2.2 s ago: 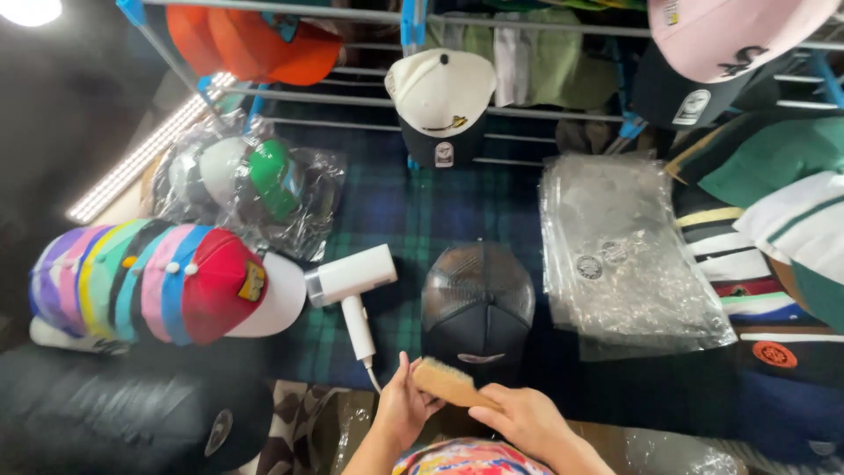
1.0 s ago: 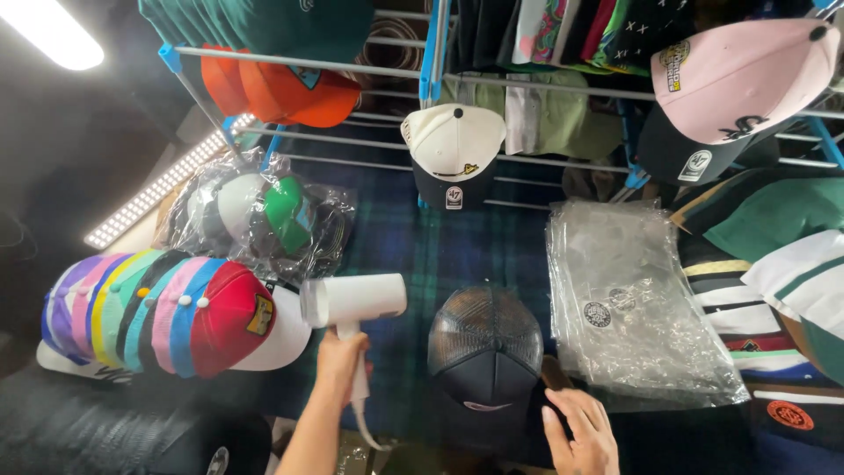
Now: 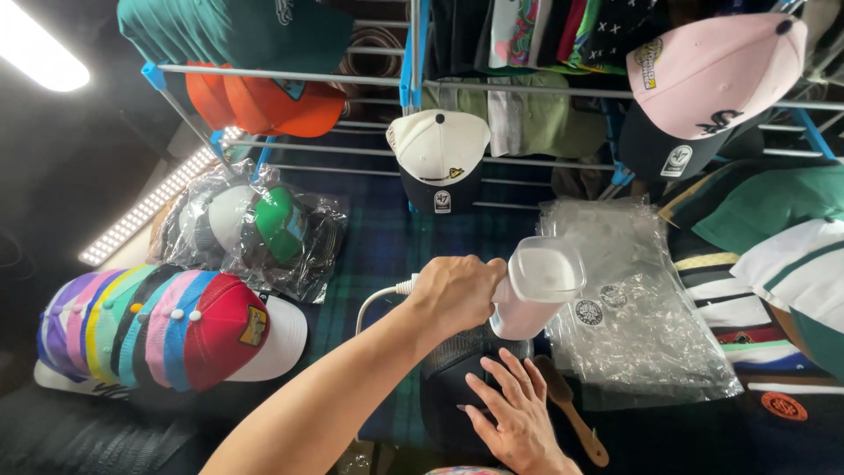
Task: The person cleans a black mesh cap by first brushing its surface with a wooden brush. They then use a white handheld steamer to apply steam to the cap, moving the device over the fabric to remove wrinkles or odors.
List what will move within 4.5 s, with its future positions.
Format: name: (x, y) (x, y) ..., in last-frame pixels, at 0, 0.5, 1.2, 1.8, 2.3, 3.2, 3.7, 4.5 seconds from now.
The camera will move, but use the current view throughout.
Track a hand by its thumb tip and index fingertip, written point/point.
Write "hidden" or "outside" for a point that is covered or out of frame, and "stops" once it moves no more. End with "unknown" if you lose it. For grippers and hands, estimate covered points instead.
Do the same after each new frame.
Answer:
white handheld steamer: (531, 290) (516, 286) (500, 283) (506, 249) (509, 263) (423, 303) (370, 356) (417, 257)
left hand: (482, 297)/(488, 284) (470, 298)/(475, 282) (449, 292)/(456, 277) (470, 252)/(478, 243) (466, 265)/(474, 257) (396, 344)/(393, 313) (376, 388)/(373, 386) (384, 283)/(389, 279)
right hand: (470, 406)/(468, 377) (471, 409)/(467, 377) (470, 408)/(468, 377) (472, 409)/(470, 378) (472, 407)/(468, 379) (497, 341)/(497, 310) stops

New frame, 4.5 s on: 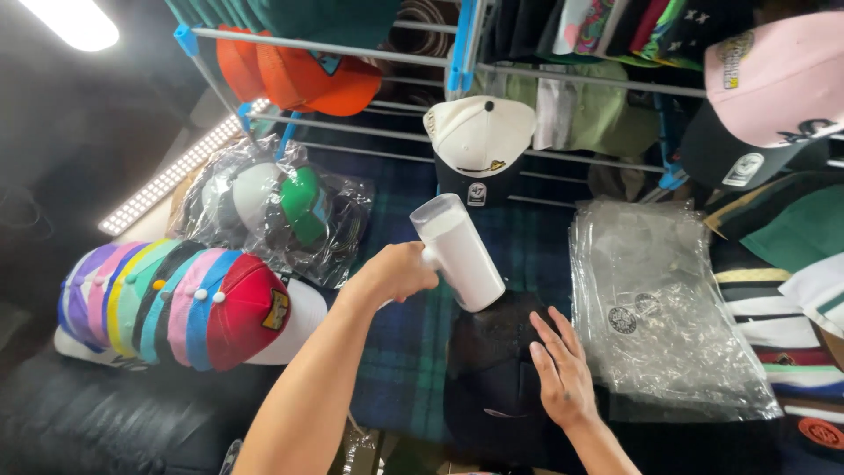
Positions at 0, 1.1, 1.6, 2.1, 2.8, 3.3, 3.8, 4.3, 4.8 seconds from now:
white handheld steamer: (455, 255) (551, 284) (513, 250) (396, 346) (481, 292) (545, 290) (583, 312) (580, 311) (616, 350)
left hand: (421, 281)/(423, 276) (496, 288)/(503, 283) (477, 262)/(478, 258) (402, 381)/(399, 380) (450, 327)/(440, 321) (556, 340)/(551, 327) (530, 406)/(515, 360) (542, 398)/(519, 359) (542, 391)/(518, 356)
right hand: (537, 345)/(533, 315) (549, 349)/(573, 312) (553, 349)/(571, 312) (557, 346)/(568, 311) (554, 349)/(566, 318) (556, 345)/(540, 319) (609, 353)/(600, 319) (606, 364)/(617, 324) (636, 375)/(629, 376)

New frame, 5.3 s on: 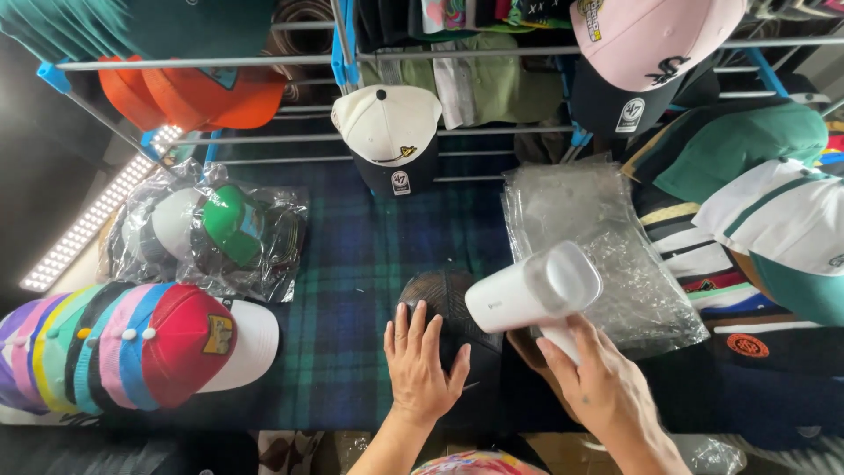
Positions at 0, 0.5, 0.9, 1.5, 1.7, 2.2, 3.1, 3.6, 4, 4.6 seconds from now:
white handheld steamer: (533, 294) (518, 308) (523, 261) (550, 299) (546, 329) (533, 271) (521, 320) (542, 397) (517, 395) (480, 391)
left hand: (465, 348)/(439, 318) (469, 349)/(441, 318) (465, 349)/(440, 320) (466, 348)/(440, 319) (469, 351)/(442, 319) (468, 349)/(438, 314) (429, 332)/(425, 298) (430, 316)/(421, 283) (434, 315)/(421, 278) (470, 458)/(464, 406)
right hand: (546, 354)/(564, 310) (529, 377)/(544, 317) (545, 271)/(558, 258) (557, 354)/(577, 324) (555, 392)/(577, 350) (556, 288)/(558, 288) (537, 381)/(548, 341) (534, 441)/(574, 403) unknown

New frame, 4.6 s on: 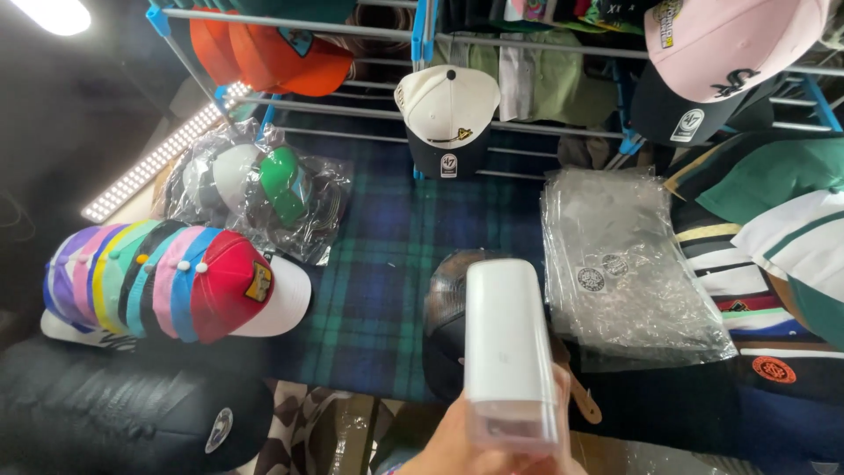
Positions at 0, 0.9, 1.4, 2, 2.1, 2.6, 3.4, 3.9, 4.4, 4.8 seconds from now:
white handheld steamer: (510, 356) (426, 399) (471, 345) (435, 369) (408, 381) (400, 407) (498, 420) (475, 419) (463, 421) (519, 407)
left hand: (491, 419)/(491, 370) (431, 417)/(424, 408) (453, 375)/(432, 359) (407, 389)/(399, 373) (397, 405)/(382, 384) (387, 434)/(380, 399) (474, 445)/(457, 423) (443, 422)/(435, 409) (428, 425)/(424, 416) (488, 419)/(475, 398)
right hand: (490, 416)/(508, 363) (504, 400)/(514, 360) (514, 367)/(503, 349) (505, 383)/(512, 349) (499, 398)/(507, 364) (516, 354)/(510, 347) (532, 348)/(509, 355) (541, 343)/(509, 351) (538, 340)/(501, 344) (546, 350)/(518, 364)

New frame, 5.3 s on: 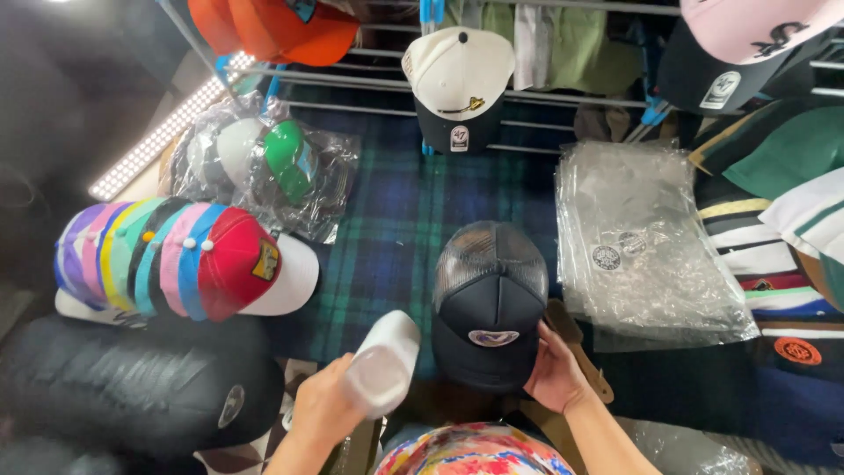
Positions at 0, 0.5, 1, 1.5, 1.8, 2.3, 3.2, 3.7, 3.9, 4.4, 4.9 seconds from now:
white handheld steamer: (382, 364) (424, 380) (512, 322) (598, 344) (475, 287) (446, 223) (395, 239) (358, 271) stops
black mesh cap: (488, 305) (493, 297) (489, 281) (488, 282) (493, 302) (492, 295) (492, 295) (492, 295) (492, 295) (492, 292) (496, 216)
left hand: (373, 391)/(361, 374) (416, 379)/(419, 372) (474, 343)/(457, 333) (542, 335)/(544, 332) (455, 326)/(448, 307) (438, 261)/(417, 246) (391, 265)/(389, 269) (375, 279)/(374, 292) (379, 283)/(360, 308) (437, 282)/(436, 278) (448, 198)/(449, 203)
right hand: (540, 326)/(515, 323) (525, 338)/(530, 339) (525, 347)/(524, 340) (534, 342)/(532, 348) (531, 337)/(526, 339) (491, 331)/(493, 302) (491, 335)/(494, 306) (543, 291)/(551, 275) (553, 279)/(530, 282) (558, 265)/(541, 270) (557, 181)/(545, 192)

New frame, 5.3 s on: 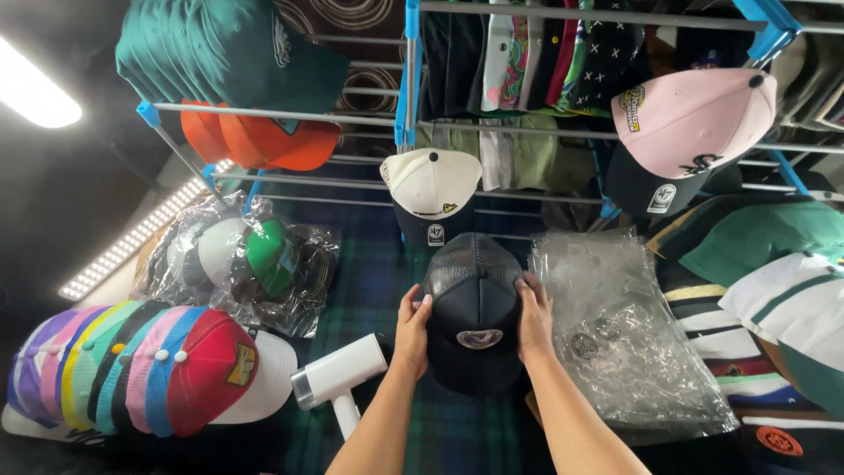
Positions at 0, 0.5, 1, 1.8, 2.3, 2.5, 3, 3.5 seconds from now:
black mesh cap: (473, 313) (476, 412) (475, 440) (486, 447) (481, 413) (469, 416) (462, 420) (469, 426)
left hand: (431, 299)/(419, 287) (420, 399)/(420, 370) (406, 418)/(399, 415) (438, 380)/(433, 377) (441, 428)/(433, 399) (436, 439)/(421, 398) (408, 401)/(405, 401) (454, 412)/(445, 419)
right hand: (519, 284)/(525, 277) (542, 408)/(524, 364) (545, 419)/(547, 420) (536, 428)/(511, 417) outside/(442, 457) outside/(431, 456) (508, 406)/(509, 388) (465, 474)/(469, 418)

